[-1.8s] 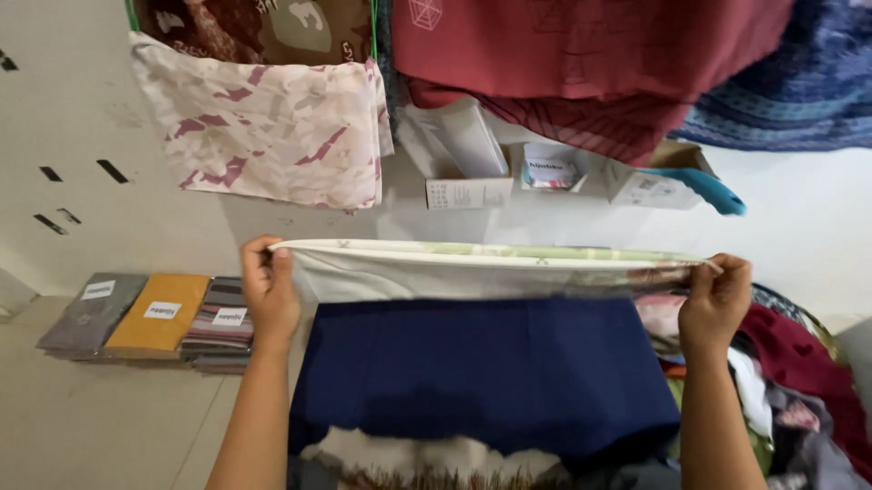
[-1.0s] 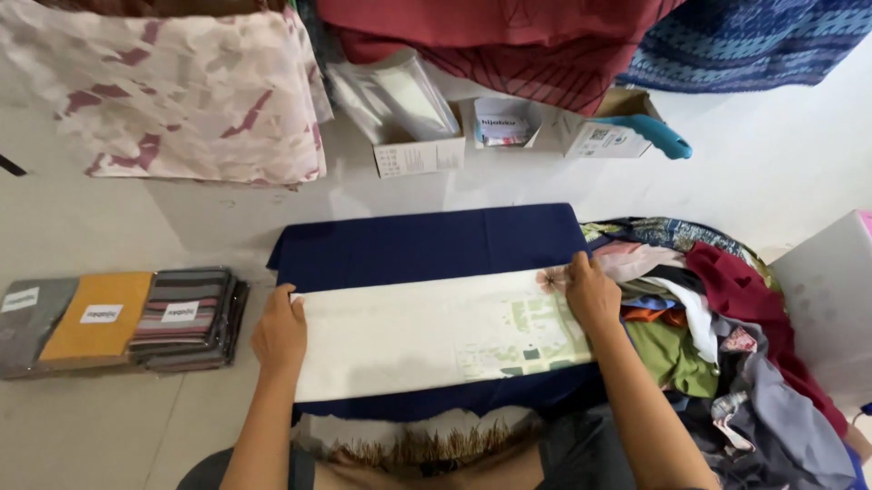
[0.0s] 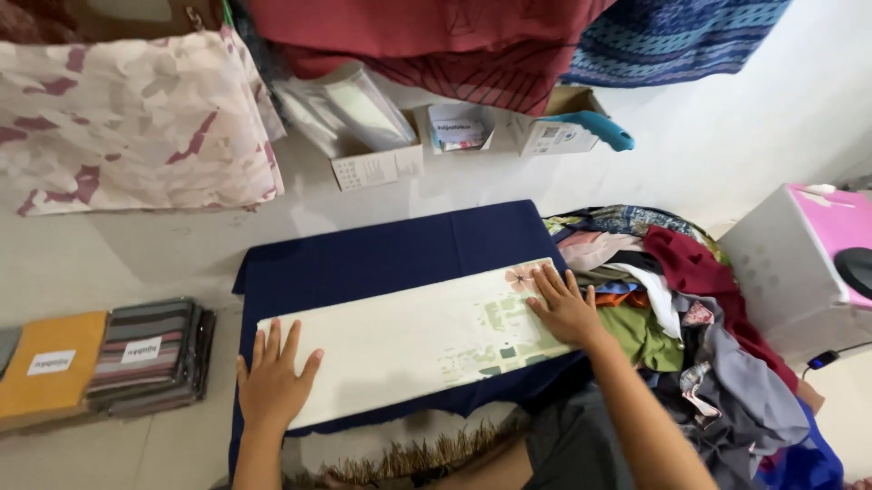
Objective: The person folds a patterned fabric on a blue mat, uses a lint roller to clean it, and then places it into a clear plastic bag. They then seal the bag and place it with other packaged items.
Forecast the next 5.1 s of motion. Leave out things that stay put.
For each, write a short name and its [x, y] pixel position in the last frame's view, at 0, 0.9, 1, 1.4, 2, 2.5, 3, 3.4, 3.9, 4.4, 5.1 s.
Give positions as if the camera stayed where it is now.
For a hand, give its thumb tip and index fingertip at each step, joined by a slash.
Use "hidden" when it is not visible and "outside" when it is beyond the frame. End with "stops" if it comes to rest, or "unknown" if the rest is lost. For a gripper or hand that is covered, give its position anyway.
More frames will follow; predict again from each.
blue lint roller: [589, 124] [547, 201] [461, 287] [384, 337] [558, 290] [431, 313] [556, 287] [496, 343] [606, 240] [569, 97] [574, 114]
left hand: [321, 355]/[295, 326] [321, 352]/[294, 323] [319, 345]/[296, 322] [315, 342]/[294, 320] [316, 346]/[292, 319] [316, 345]/[294, 322] [318, 350]/[295, 326] [319, 353]/[294, 324] [317, 355]/[287, 327] [279, 349]/[246, 371] [287, 369]/[281, 334]
right hand: [529, 300]/[537, 272] [563, 250]/[553, 200] [503, 280]/[482, 269] [412, 327]/[387, 326] [608, 284]/[570, 272] [464, 301]/[436, 300] [597, 292]/[574, 278] [551, 336]/[507, 326] [658, 266]/[645, 232] [590, 115]/[595, 94] [442, 390]/[396, 301]

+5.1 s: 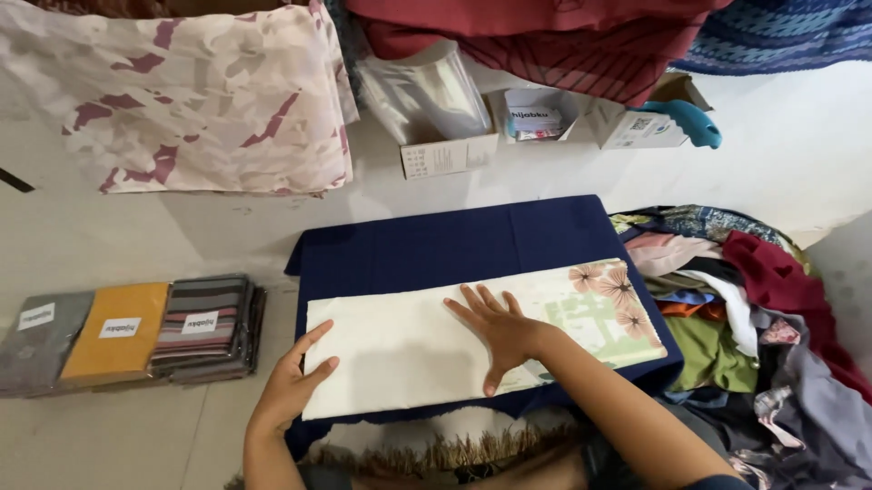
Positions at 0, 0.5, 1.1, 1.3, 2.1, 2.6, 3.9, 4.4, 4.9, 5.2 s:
cream and green floral fabric: [470, 340] [508, 343] [537, 316] [534, 318] [530, 317] [549, 313] [571, 323] stops
left hand: [336, 364]/[331, 325] [392, 346]/[368, 278] [624, 332]/[600, 271] [620, 336]/[598, 279] [616, 332]/[606, 274] [635, 329]/[619, 269] [515, 335]/[480, 305] [509, 372]/[503, 337] [532, 375]/[508, 347] [550, 322]/[539, 288]
right hand: [495, 403]/[449, 302] [498, 403]/[449, 294] [669, 300]/[632, 282] [655, 296]/[621, 283] [629, 302]/[616, 284] [652, 308]/[648, 278] [642, 327]/[656, 295] [640, 328]/[653, 297] [651, 327]/[664, 298] [567, 298]/[565, 271]

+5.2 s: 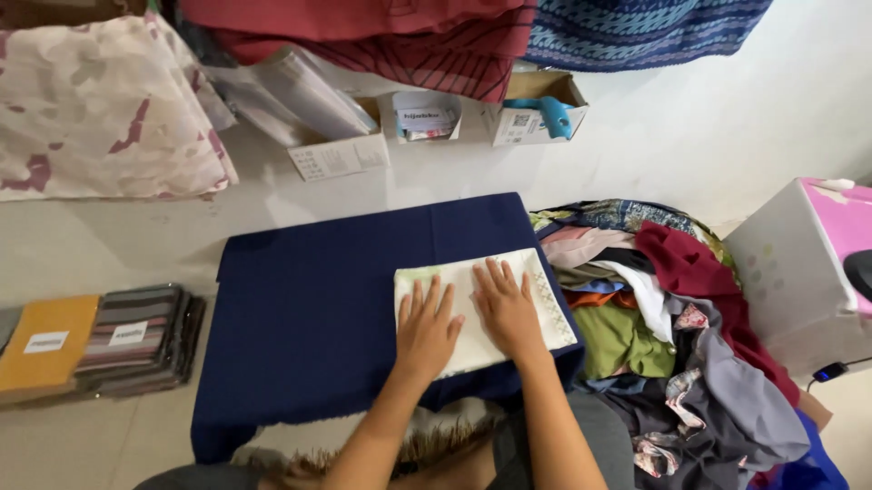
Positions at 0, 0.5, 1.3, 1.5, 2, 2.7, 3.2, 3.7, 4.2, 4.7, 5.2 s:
cream and green floral fabric: [477, 313] [477, 313] [477, 313] [477, 313] [477, 313] [490, 322] [430, 359] [363, 254] [373, 342] [361, 310] [375, 291]
left hand: [461, 317]/[451, 286] [436, 306]/[426, 282] [408, 283]/[397, 268] [434, 305]/[428, 276] [444, 342]/[424, 301] [431, 366]/[410, 365] [347, 268]/[339, 259] [308, 294]/[305, 278] [340, 414]/[344, 390] [327, 362]/[355, 344] [333, 283]/[331, 296]
right hand: [477, 293]/[474, 267] [482, 284]/[503, 263] [484, 284]/[502, 264] [485, 286]/[503, 266] [495, 286]/[523, 258] [420, 282]/[419, 274] [505, 244]/[513, 190] [465, 257]/[459, 251] [462, 384]/[424, 354] [422, 333]/[407, 324] [417, 267]/[430, 278]

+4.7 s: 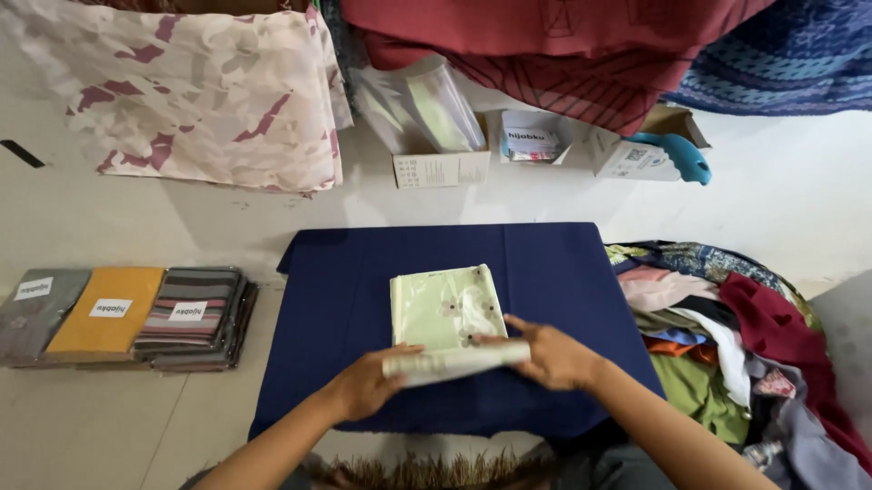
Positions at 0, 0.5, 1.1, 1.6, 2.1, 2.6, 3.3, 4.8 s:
cream and green floral fabric: [450, 327] [446, 304] [447, 304] [454, 292] [464, 348] [458, 335] [449, 338] [578, 339]
left hand: [407, 374]/[426, 356] [402, 287]/[394, 299] [412, 288]/[387, 286] [415, 304]/[394, 262] [419, 372]/[415, 359] [418, 326]/[408, 334] [430, 326]/[401, 331] [419, 79]/[419, 86]
right hand: [509, 360]/[485, 346] [487, 284]/[497, 297] [476, 279]/[497, 277] [498, 305]/[509, 257] [515, 371]/[509, 354] [505, 304]/[514, 322] [441, 330]/[445, 310] [586, 332]/[588, 299]

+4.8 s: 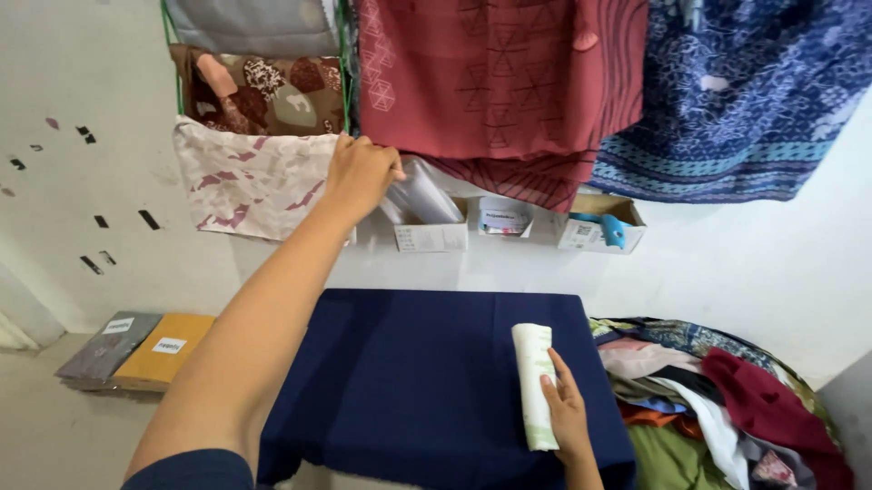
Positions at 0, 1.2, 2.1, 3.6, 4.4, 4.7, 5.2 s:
cream and green floral fabric: [535, 385] [527, 383] [525, 391] [516, 392] [511, 391] [528, 387] [511, 397]
clear plastic bag: hidden [372, 294] [406, 380] [395, 391] [390, 387] [407, 399] [410, 400]
clear plastic bag: hidden [371, 294] [402, 375] [344, 332] [353, 333] stops
left hand: [396, 173]/[395, 176] [338, 327]/[337, 327] [391, 429]/[390, 430] [347, 360]/[345, 353] [443, 384]/[442, 373] [458, 405]/[457, 399] [461, 398]/[460, 400]
right hand: [543, 379]/[549, 351] [533, 378]/[541, 350] [531, 383]/[540, 358] [521, 384]/[528, 358] [516, 383]/[523, 357] [536, 379]/[543, 356] [515, 390]/[520, 360]

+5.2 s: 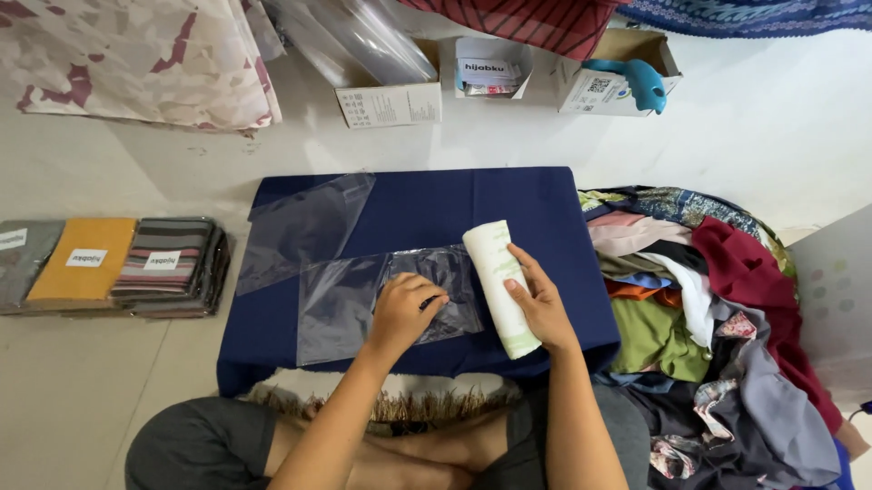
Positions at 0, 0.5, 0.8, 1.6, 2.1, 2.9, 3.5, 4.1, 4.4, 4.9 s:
cream and green floral fabric: [501, 289] [486, 299] [496, 333] [494, 336] [458, 345] [506, 290] [518, 198] [483, 235] [497, 241] [505, 251]
clear plastic bag: [387, 302] [382, 305] [383, 298] [428, 283] [416, 297] [426, 282] [450, 171] [428, 210] [438, 238] [455, 240]
left hand: [446, 296]/[444, 298] [432, 281]/[432, 282] [438, 281]/[439, 282] [410, 308]/[403, 283] [415, 333]/[422, 298] [400, 230]/[441, 229] [477, 153]/[452, 169] [465, 246]/[474, 251] [491, 275]/[486, 304] [464, 233]/[473, 224]
right hand: [506, 281]/[510, 247] [485, 299]/[483, 264] [492, 330]/[473, 299] [500, 326]/[487, 287] [461, 345]/[461, 294] [488, 300]/[461, 244] [505, 204]/[487, 160] [490, 256]/[493, 203] [507, 263]/[496, 202] [527, 298]/[529, 232]

